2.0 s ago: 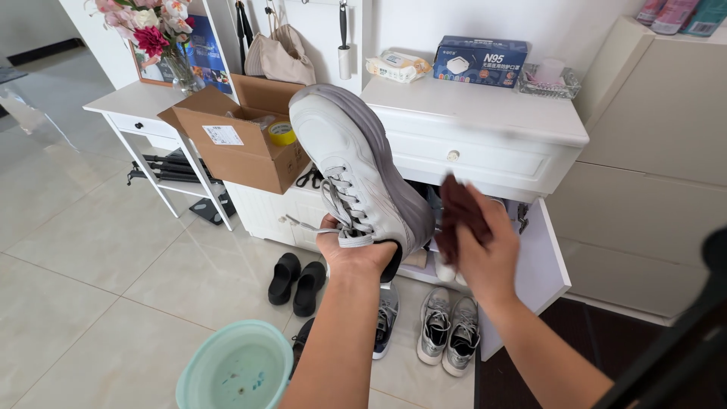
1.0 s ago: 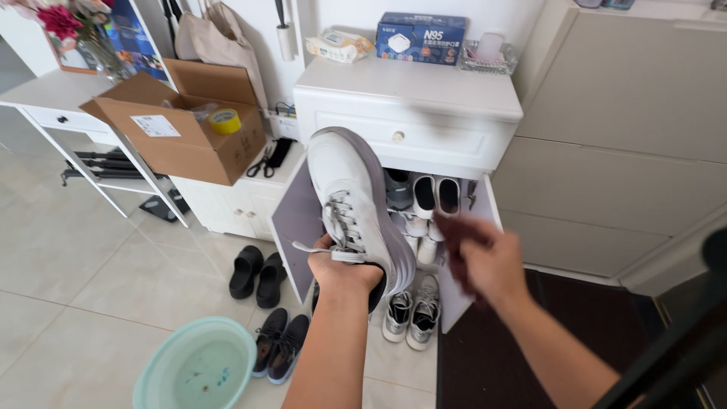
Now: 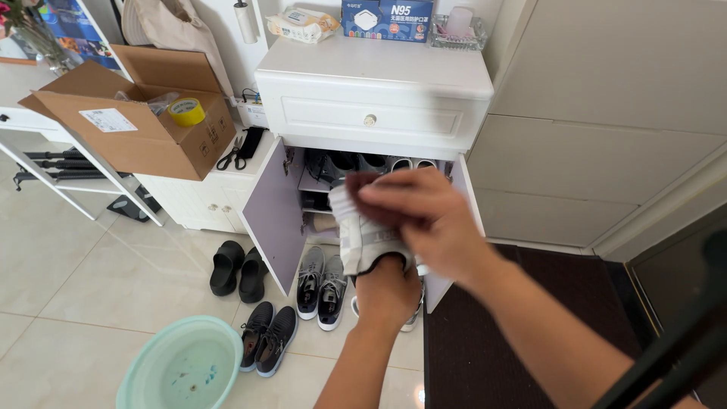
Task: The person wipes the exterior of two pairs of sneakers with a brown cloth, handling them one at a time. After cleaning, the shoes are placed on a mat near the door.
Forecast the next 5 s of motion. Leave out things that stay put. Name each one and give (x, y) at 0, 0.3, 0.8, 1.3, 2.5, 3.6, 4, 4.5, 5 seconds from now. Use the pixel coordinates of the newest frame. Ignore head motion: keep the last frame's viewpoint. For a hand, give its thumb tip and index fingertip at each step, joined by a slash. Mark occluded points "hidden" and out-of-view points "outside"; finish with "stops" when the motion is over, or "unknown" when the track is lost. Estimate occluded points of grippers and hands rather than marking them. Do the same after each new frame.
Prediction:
brown cloth: (375, 200) (457, 242) (410, 236) (402, 237) (476, 225) (472, 182) (415, 191) (468, 156) (467, 225)
white sneaker with lilac sole: (370, 233) (367, 234) (354, 235) (346, 239) (353, 222) (364, 223) (349, 219) (385, 217) (355, 225)
left hand: (410, 266)/(403, 269) (398, 266)/(391, 278) (394, 271)/(385, 283) (378, 269)/(374, 272) (303, 221)/(323, 217) (380, 243)/(381, 243) (408, 240)/(410, 248) (410, 253)/(404, 258) (381, 253)/(383, 257)
right hand: (415, 221)/(382, 194) (469, 247)/(446, 225) (427, 251)/(403, 223) (419, 259)/(402, 230) (485, 220)/(489, 185) (479, 192)/(468, 167) (430, 211)/(403, 183) (470, 167)/(457, 129) (475, 222)/(457, 192)

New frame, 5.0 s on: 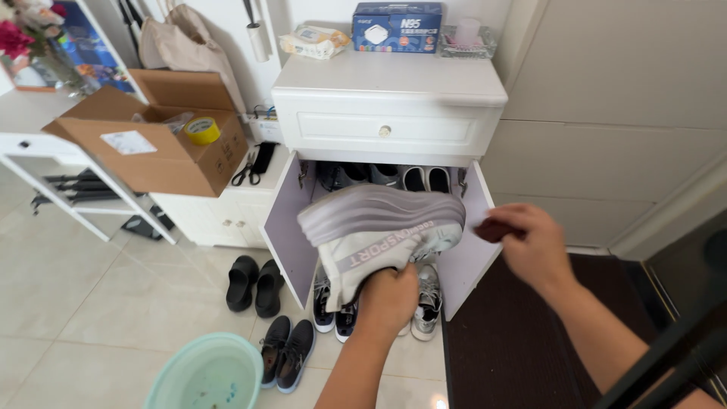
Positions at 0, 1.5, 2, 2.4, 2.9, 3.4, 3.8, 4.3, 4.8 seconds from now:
brown cloth: (495, 229) (467, 311) (508, 263) (462, 158) (539, 170) (418, 269) (483, 205) (460, 304) (452, 292)
white sneaker with lilac sole: (381, 235) (454, 202) (421, 173) (422, 189) (422, 211) (404, 216) (397, 204) (393, 190) (392, 170)
left hand: (410, 262)/(410, 266) (448, 223)/(446, 237) (382, 174)/(403, 166) (397, 189)/(407, 178) (399, 234)/(396, 213) (375, 232)/(384, 217) (368, 215)/(376, 193) (365, 189)/(376, 173) (361, 162)/(373, 145)
right hand: (502, 226)/(483, 197) (480, 217)/(449, 247) (534, 232)/(487, 192) (457, 189)/(466, 134) (549, 177)/(552, 114) (423, 306)/(420, 253) (486, 213)/(478, 172) (467, 297)/(457, 259) (458, 302)/(453, 257)

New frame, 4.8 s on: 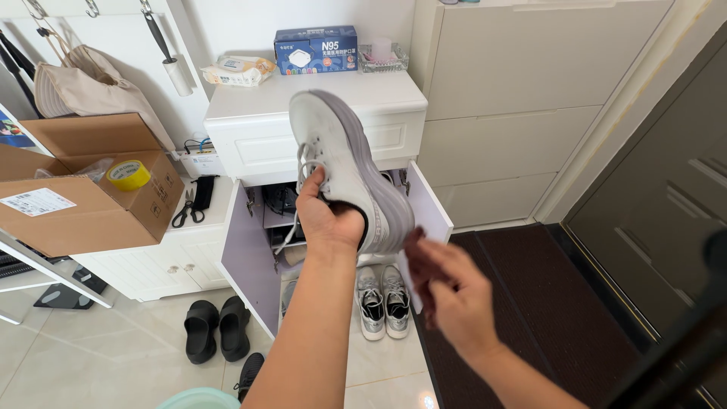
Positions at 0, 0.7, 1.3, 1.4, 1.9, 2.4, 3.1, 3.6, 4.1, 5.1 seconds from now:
brown cloth: (423, 270) (449, 221) (437, 191) (421, 179) (435, 261) (411, 237) (430, 295) (428, 301) (469, 258) (411, 219)
white sneaker with lilac sole: (350, 173) (341, 190) (361, 192) (373, 195) (361, 221) (373, 208) (385, 180) (395, 177) (394, 189) (381, 223)
left hand: (320, 169)/(328, 153) (311, 192)/(322, 173) (332, 199)/(342, 181) (346, 202)/(356, 181) (336, 224)/(347, 208) (346, 212)/(359, 194) (340, 180)/(358, 159) (376, 170)/(411, 197) (394, 173)/(392, 174) (344, 187)/(357, 186)
right hand: (430, 278)/(417, 240) (459, 233)/(457, 192) (450, 201)/(448, 163) (428, 191)/(418, 150) (445, 252)/(420, 231) (431, 259)/(407, 231) (467, 222)/(420, 234) (473, 207)/(405, 251) (484, 187)/(446, 216) (413, 240)/(402, 206)

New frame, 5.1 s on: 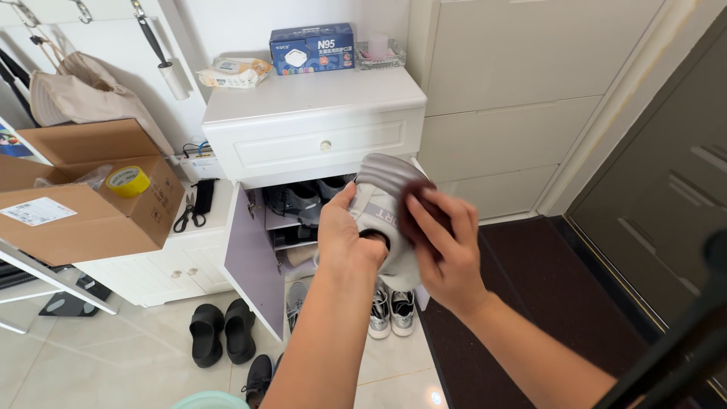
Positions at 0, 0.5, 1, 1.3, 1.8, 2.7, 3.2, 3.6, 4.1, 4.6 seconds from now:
brown cloth: (420, 214) (403, 190) (431, 267) (390, 210) (499, 160) (471, 190) (467, 202) (487, 168) (504, 230) (498, 179)
white sneaker with lilac sole: (389, 218) (370, 228) (352, 240) (371, 242) (391, 239) (435, 223) (427, 228) (433, 234) (430, 244) (447, 251)
left hand: (350, 184)/(363, 182) (321, 203)/(339, 192) (302, 217)/(322, 207) (336, 221)/(355, 209) (376, 195)/(378, 209) (431, 162)/(411, 194) (422, 172)/(406, 198) (417, 185)/(394, 213) (417, 191)/(405, 217) (433, 205)/(413, 232)
right hand: (423, 234)/(412, 200) (411, 208)/(405, 175) (436, 252)/(439, 221) (406, 234)/(394, 194) (501, 160)/(495, 120) (481, 184)/(463, 187) (483, 196)/(466, 202) (497, 163)/(472, 157) (500, 213)/(493, 213) (507, 166)/(483, 168)

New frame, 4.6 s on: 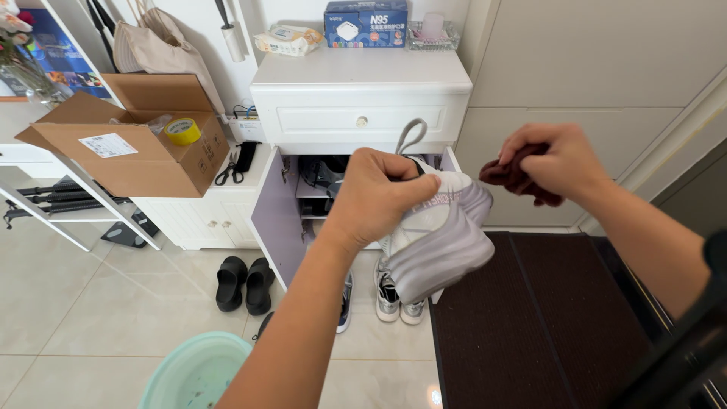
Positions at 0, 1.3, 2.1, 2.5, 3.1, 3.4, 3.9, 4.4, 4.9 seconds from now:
brown cloth: (518, 176) (359, 185) (384, 222) (337, 202) (455, 269) (570, 356) outside outside outside
white sneaker with lilac sole: (438, 233) (358, 214) (349, 204) (358, 197) (401, 216) (490, 282) (669, 337) outside outside
left hand: (433, 185)/(409, 208) (328, 162)/(346, 159) (308, 165)/(327, 161) (327, 181)/(354, 179) (370, 199)/(395, 198) (482, 237)/(495, 244) (664, 302)/(667, 313) outside outside
right hand: (530, 164)/(505, 162) (370, 204)/(361, 170) (388, 241)/(376, 206) (363, 231)/(349, 196) (471, 282)/(474, 244) (624, 347)/(612, 319) outside outside outside

